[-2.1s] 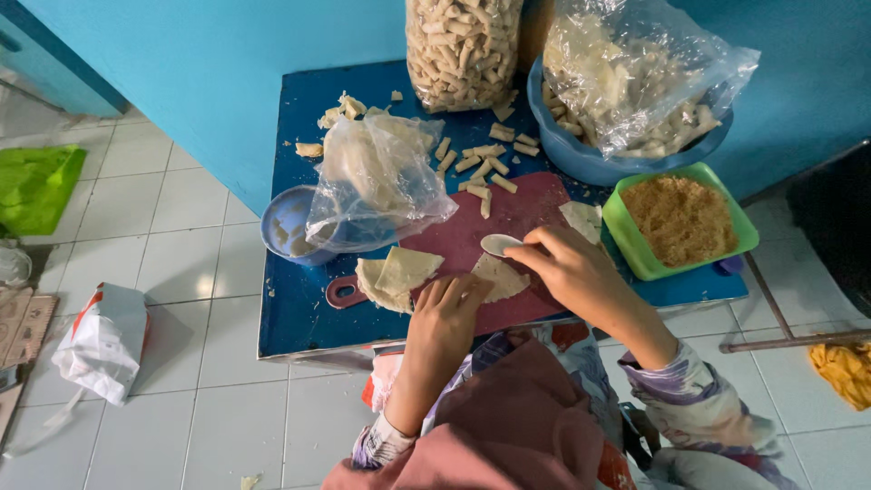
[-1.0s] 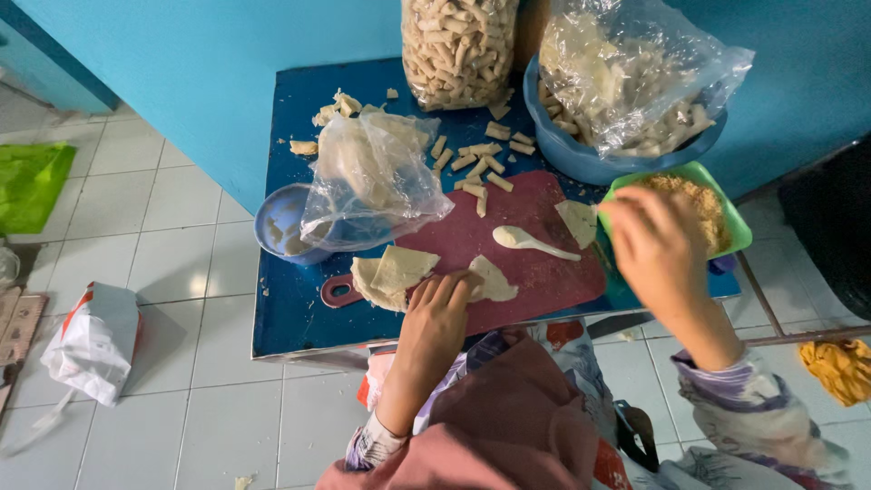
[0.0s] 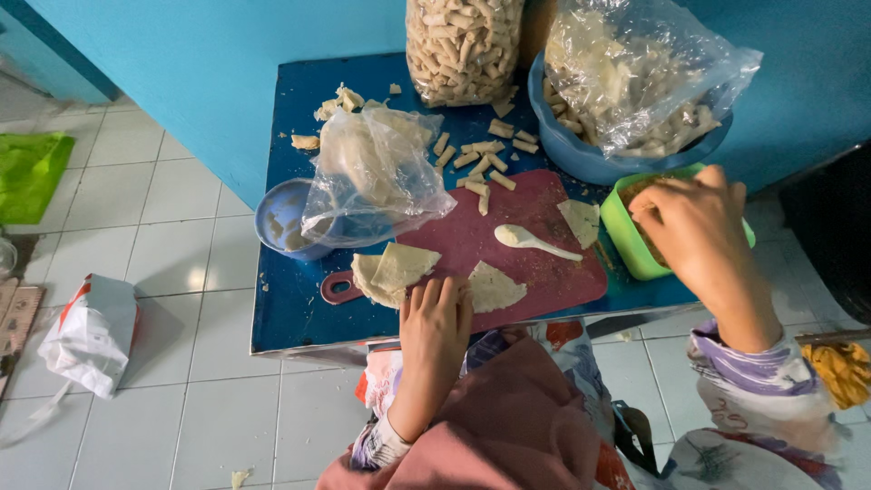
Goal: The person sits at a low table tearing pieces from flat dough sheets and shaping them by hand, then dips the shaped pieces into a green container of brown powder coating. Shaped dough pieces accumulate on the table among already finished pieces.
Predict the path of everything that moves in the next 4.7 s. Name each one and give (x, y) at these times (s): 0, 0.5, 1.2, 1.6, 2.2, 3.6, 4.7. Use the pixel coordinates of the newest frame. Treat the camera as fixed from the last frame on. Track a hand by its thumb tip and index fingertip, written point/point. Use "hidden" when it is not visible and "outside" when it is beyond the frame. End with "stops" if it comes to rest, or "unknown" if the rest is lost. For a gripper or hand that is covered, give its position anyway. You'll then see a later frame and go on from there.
pale dough wrapper: (494, 287) (476, 286) (492, 289) (486, 284) (484, 283) (481, 274) (453, 207)
pale dough wrapper: (581, 220) (581, 220) (581, 220) (581, 220) (581, 220) (581, 220) (563, 212)
left hand: (465, 294)/(458, 290) (478, 309)/(455, 277) (478, 301)/(468, 282) (483, 305)/(481, 295) (474, 311)/(473, 302) (470, 293)/(473, 279) (386, 279)/(375, 256)
right hand: (638, 212)/(638, 214) (480, 305)/(472, 291) (517, 295)/(523, 283) (503, 290)/(506, 281) (497, 323)/(492, 301) (497, 288)/(491, 270) (564, 222)/(571, 215)

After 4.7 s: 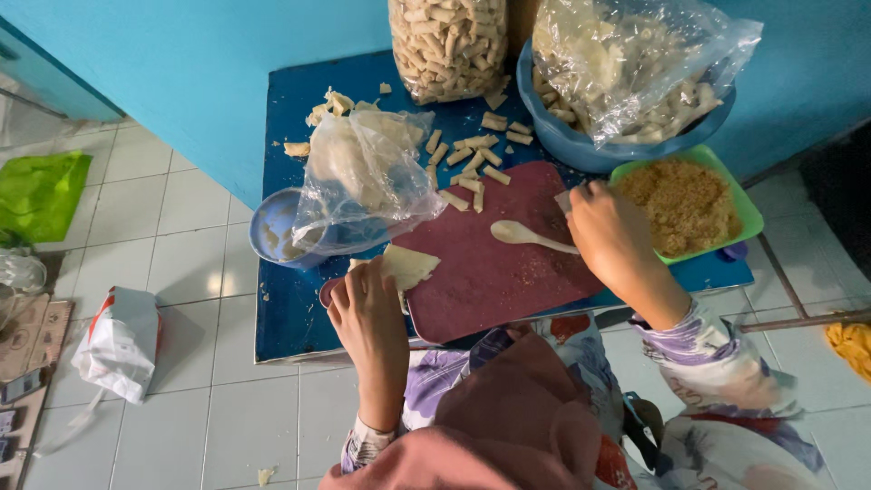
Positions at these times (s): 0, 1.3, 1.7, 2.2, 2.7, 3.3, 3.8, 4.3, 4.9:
pale dough wrapper: (565, 201) (498, 271) (521, 279) (498, 279) (507, 272) stops
thin torn dough wrapper: hidden hidden hidden hidden hidden hidden (486, 253) (508, 239) (475, 289)
triangular dough sheet: (410, 264) (410, 264) (410, 264) (411, 263) (439, 280) (445, 265) (440, 280) (389, 258) (386, 259)
left hand: (389, 280)/(376, 257) (392, 279)/(381, 253) (390, 277)/(378, 263) (387, 271)/(381, 268) (424, 277)/(427, 267) (456, 293)/(444, 266) (411, 283)/(415, 271) (375, 272)/(358, 251) (469, 296)/(455, 288)
right hand: (568, 211)/(574, 204) (512, 274)/(513, 261) (537, 281)/(541, 269) (506, 275)/(489, 262) (465, 295)/(454, 279) (467, 285)/(462, 276) (521, 239)/(505, 228) (535, 235)/(529, 226) (492, 286)/(489, 279)

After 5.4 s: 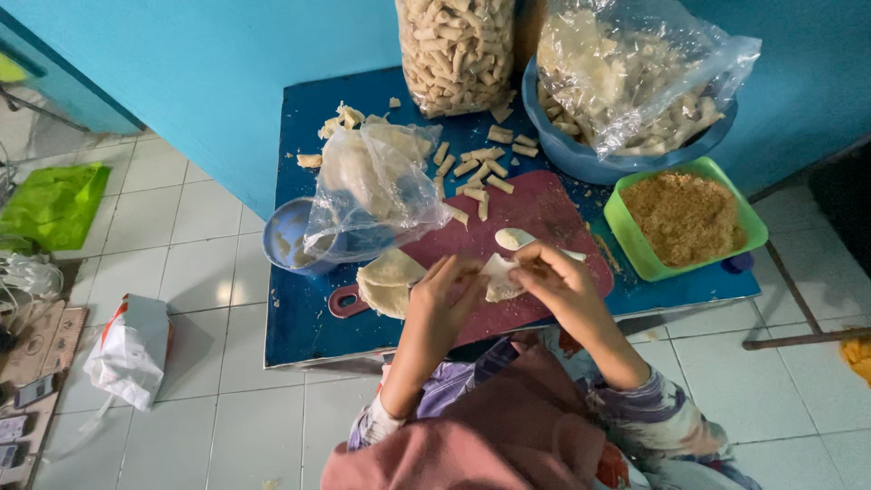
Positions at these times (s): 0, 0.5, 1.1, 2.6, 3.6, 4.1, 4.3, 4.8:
thin torn dough wrapper: (499, 274) (514, 275) (498, 289) (570, 212) (563, 184) stops
left hand: (485, 282)/(479, 269) (501, 286)/(498, 268) (498, 297)/(495, 282) (489, 276)/(489, 253) (484, 302)/(474, 292) (485, 304)/(489, 285) (485, 310)/(494, 290) (481, 315)/(497, 290)
right hand: (518, 274)/(515, 265) (530, 269)/(522, 258) (515, 290)/(510, 279) (578, 235)/(574, 229) (512, 304)/(508, 285) (524, 301)/(521, 287) (528, 308)/(519, 293) (668, 211)/(662, 201)

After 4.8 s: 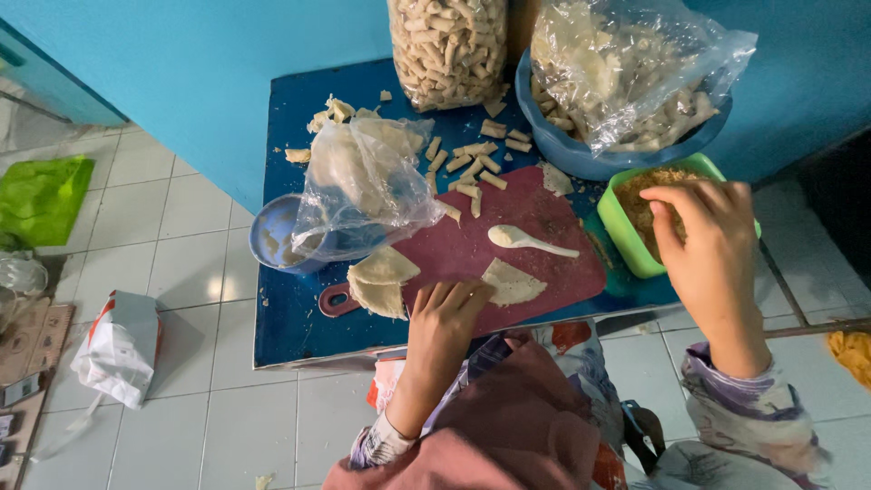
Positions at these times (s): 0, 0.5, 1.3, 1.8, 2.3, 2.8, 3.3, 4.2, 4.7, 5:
white plastic spoon: (527, 241) (527, 241) (527, 241) (527, 241) (517, 238) (513, 242) (514, 240) (539, 228) stops
left hand: (474, 312)/(490, 286) (471, 316)/(492, 287) (477, 305)/(481, 286) (478, 311)/(484, 292) (479, 309)/(483, 291) (481, 310)/(485, 291) (480, 308)/(485, 291) (488, 294)/(471, 294) (495, 292)/(477, 282) (494, 285)/(475, 273)
right hand: (661, 207)/(655, 197) (650, 228)/(654, 213) (580, 245)/(583, 237) (507, 300)/(502, 283) (521, 266)/(523, 254) (538, 259)/(523, 249) (534, 260)/(523, 244) (538, 282)/(545, 274) (521, 285)/(524, 274) (519, 295)/(515, 280)

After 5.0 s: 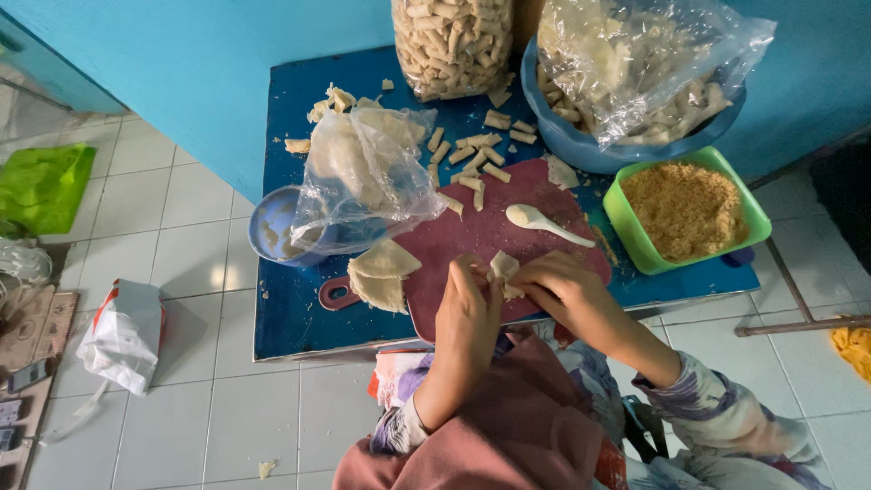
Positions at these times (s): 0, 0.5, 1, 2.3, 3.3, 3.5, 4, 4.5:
left hand: (496, 278)/(477, 266) (500, 291)/(494, 283) (486, 306)/(501, 281) (503, 277)/(499, 272) (502, 282)/(503, 265) (499, 269)/(500, 259) (495, 282)/(495, 248) (494, 276)/(492, 268)
right hand: (521, 289)/(518, 274) (523, 289)/(517, 271) (530, 298)/(520, 284) (518, 285)/(520, 276) (519, 280)/(520, 265) (519, 273)/(516, 260) stops

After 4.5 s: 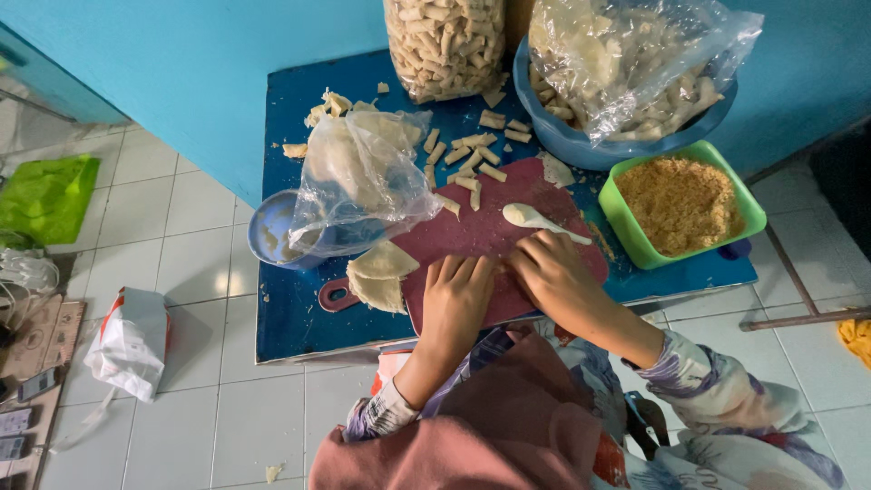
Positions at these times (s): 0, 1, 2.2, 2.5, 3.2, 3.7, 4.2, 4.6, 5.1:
pale dough wrapper: (501, 265) (497, 254) (493, 164) stops
triangular dough sheet: (385, 260) (391, 260) (467, 265) (467, 267) (476, 275) (481, 278) (478, 274) (474, 277) (508, 265)
left hand: (494, 275)/(491, 267) (361, 279)/(361, 253) (465, 282)/(465, 269) (459, 269)/(455, 266) (471, 280)/(454, 259) (464, 278)/(446, 264) (472, 284)/(452, 273) (462, 284)/(451, 272) (461, 282)/(449, 262)
right hand: (520, 275)/(511, 256) (500, 263)/(501, 253) (473, 279)/(477, 275) (490, 270)/(494, 265) (491, 280)/(495, 272) (496, 275)/(497, 268) (488, 285)/(493, 273) (500, 269)/(493, 269) (514, 260)/(507, 246)

